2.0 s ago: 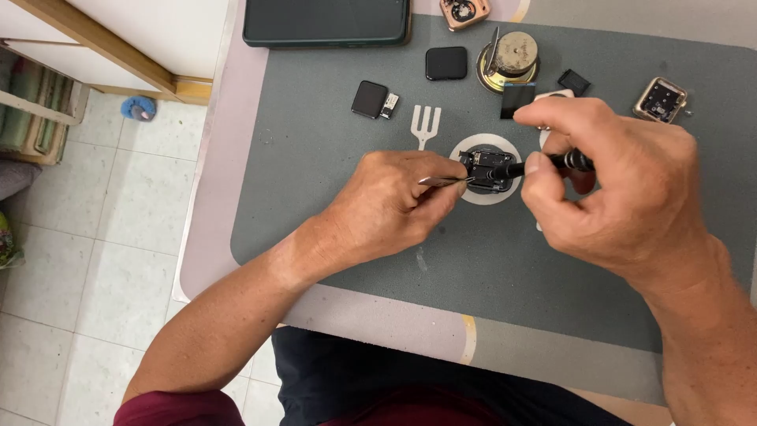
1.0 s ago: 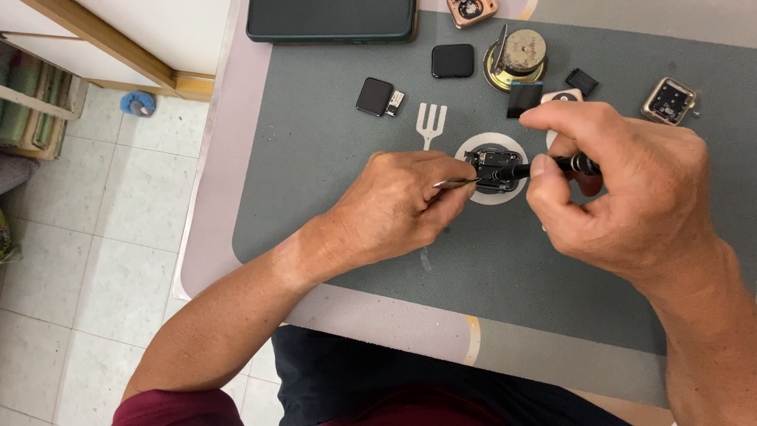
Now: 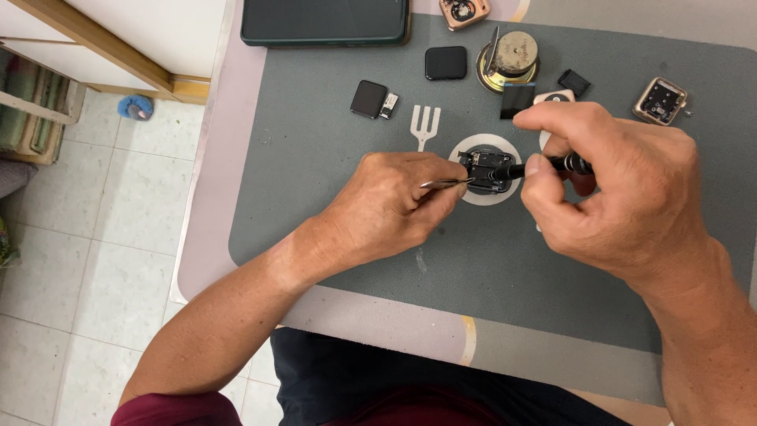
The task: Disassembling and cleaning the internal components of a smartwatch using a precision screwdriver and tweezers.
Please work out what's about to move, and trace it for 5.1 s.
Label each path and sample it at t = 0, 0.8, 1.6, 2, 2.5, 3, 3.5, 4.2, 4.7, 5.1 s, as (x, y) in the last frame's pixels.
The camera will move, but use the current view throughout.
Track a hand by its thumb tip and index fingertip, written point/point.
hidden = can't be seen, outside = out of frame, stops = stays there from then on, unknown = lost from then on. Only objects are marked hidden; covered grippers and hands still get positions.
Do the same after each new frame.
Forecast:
right hand: (547, 157)/(528, 123) (548, 159)/(528, 125) (546, 155)/(525, 132) (543, 157)/(522, 130) (539, 151)/(519, 132) (536, 154)/(514, 136) (541, 154)/(520, 139) (540, 149)/(507, 139) (550, 136)/(526, 120) (556, 140)/(532, 125)

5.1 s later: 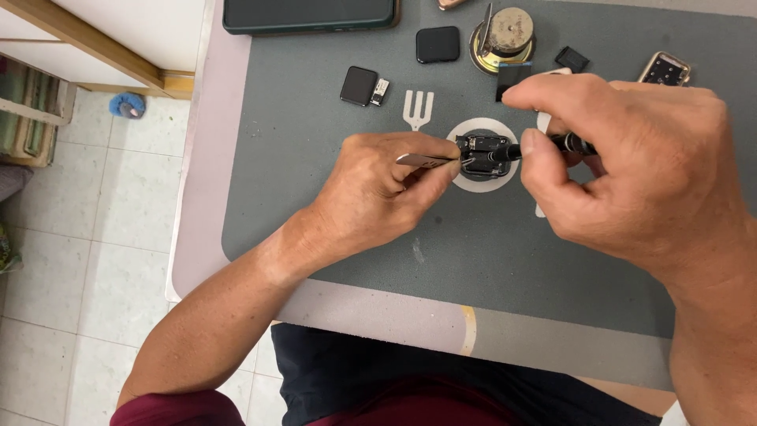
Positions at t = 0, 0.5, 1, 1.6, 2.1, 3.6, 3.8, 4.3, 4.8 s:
black precision screwdriver: (539, 148) (541, 148) (542, 148) (550, 137) (531, 145) (519, 149) (519, 151) (511, 158) (505, 155)
left hand: (454, 165)/(457, 159) (455, 167)/(457, 157) (454, 166)/(457, 160) (456, 169)/(460, 159) (455, 167)/(457, 158) (462, 166)/(454, 170) (459, 165)/(456, 166) (457, 167)/(448, 172) (451, 164)/(452, 174)
right hand: (550, 121)/(525, 106) (547, 122)/(524, 107) (549, 123)/(526, 109) (531, 126)/(530, 79) (513, 130)/(502, 104) (502, 135)/(489, 110) (524, 146)/(487, 110) (513, 143)/(473, 117) (498, 135)/(468, 108)

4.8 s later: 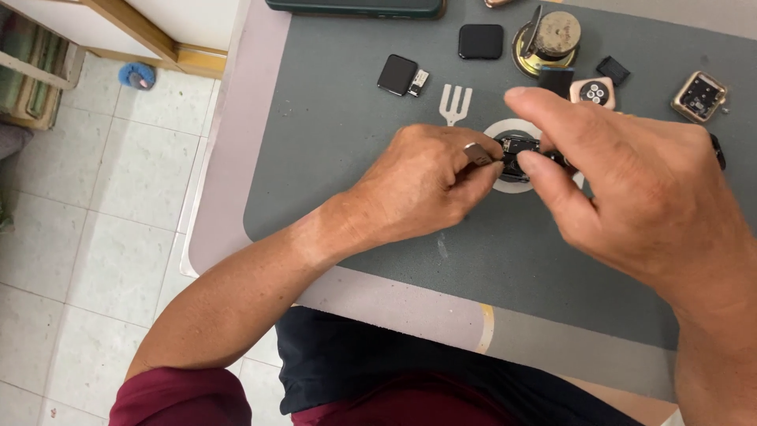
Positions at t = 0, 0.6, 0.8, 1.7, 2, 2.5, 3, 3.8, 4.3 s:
black precision screwdriver: (552, 157) (566, 150) (571, 145) (555, 146) (563, 148) (578, 143) (594, 158) (613, 155) (595, 171)
curved metal tweezers: (480, 155) (461, 98) (433, 124) hidden hidden (403, 148) stops
opened black smartwatch body: (516, 157) (515, 159) (518, 162) (506, 157) (519, 156) (523, 155) (534, 170) (540, 174) (539, 174)
left hand: (494, 162)/(492, 172) (485, 131)/(440, 166) (417, 150)/(381, 177) (502, 175)/(534, 131) (513, 169)/(530, 121) (513, 179)/(535, 96) (523, 192)/(542, 147) (519, 190)/(576, 111) (521, 195)/(559, 143)
right hand: (545, 137)/(522, 107) (554, 149)/(541, 93) (573, 140)/(553, 87) (527, 135)/(519, 102) (556, 139)/(524, 118) (563, 147)/(552, 75) (561, 143)/(546, 106) (588, 140)/(574, 98) (584, 175)/(547, 111)

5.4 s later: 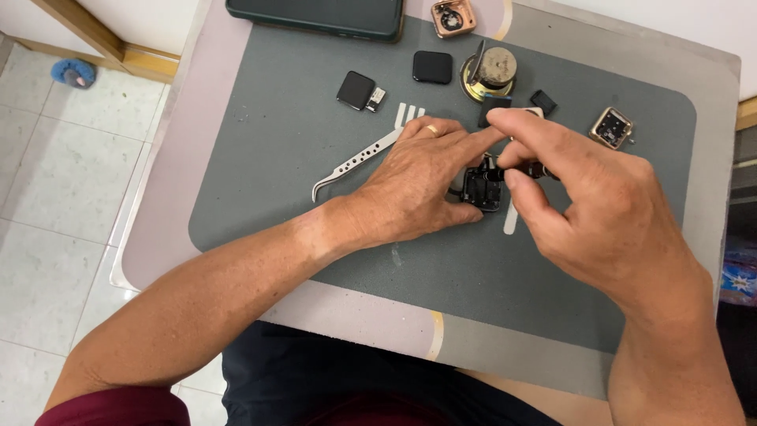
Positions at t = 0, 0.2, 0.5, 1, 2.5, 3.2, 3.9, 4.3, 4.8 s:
black precision screwdriver: (532, 170) (540, 157) (520, 144) (522, 130) (522, 145) (520, 150) (518, 151) (523, 149) (528, 145)
left hand: (474, 218)/(512, 130) (477, 219)/(507, 131) (474, 219)/(518, 127) (468, 219)/(514, 120) (472, 222)/(489, 171) stops
right hand: (527, 170)/(501, 113) (507, 149)/(508, 97) (489, 137)/(476, 88) (520, 138)/(482, 91) (526, 145)/(477, 121) (516, 159)/(461, 120) (518, 164)/(460, 119) (528, 162)/(468, 120) (506, 149)/(486, 117)

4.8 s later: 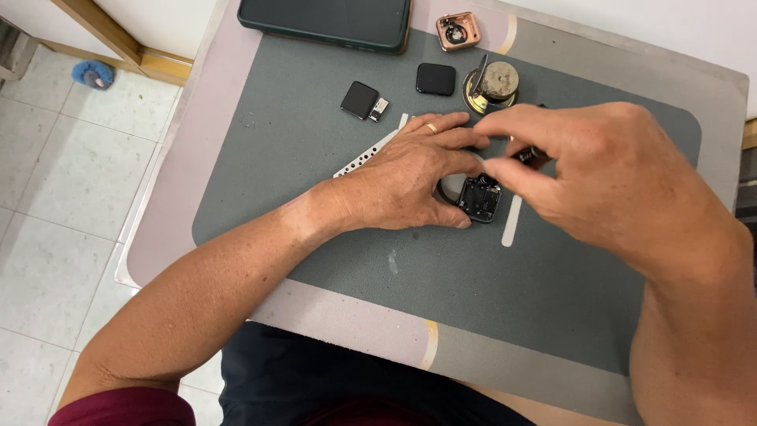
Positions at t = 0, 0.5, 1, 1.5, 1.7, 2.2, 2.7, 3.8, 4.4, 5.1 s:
black precision screwdriver: (524, 156) (517, 155) (509, 161) (526, 155) (514, 160) (523, 156) stops
right hand: (502, 159)/(482, 128) (494, 151)/(475, 135) (515, 176)/(448, 122) (497, 164)/(476, 121) (511, 169)/(454, 128) (499, 167)/(469, 132) (492, 145)/(472, 119) (496, 169)/(476, 128) (513, 169)/(462, 129) (507, 158)/(485, 128)

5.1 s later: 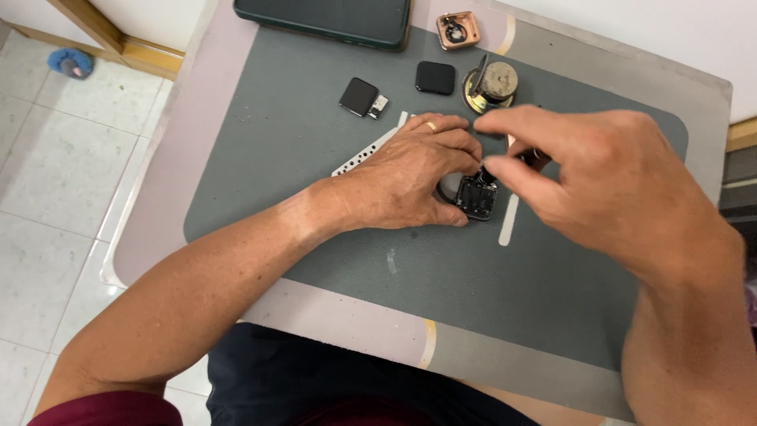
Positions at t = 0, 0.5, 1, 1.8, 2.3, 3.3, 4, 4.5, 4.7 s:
right hand: (509, 157)/(488, 127) (514, 159)/(471, 113) (518, 169)/(456, 125) (511, 166)/(451, 117) (498, 147)/(474, 111) (511, 160)/(455, 124) (509, 154)/(460, 114) (514, 165)/(457, 122) (502, 148)/(478, 116)

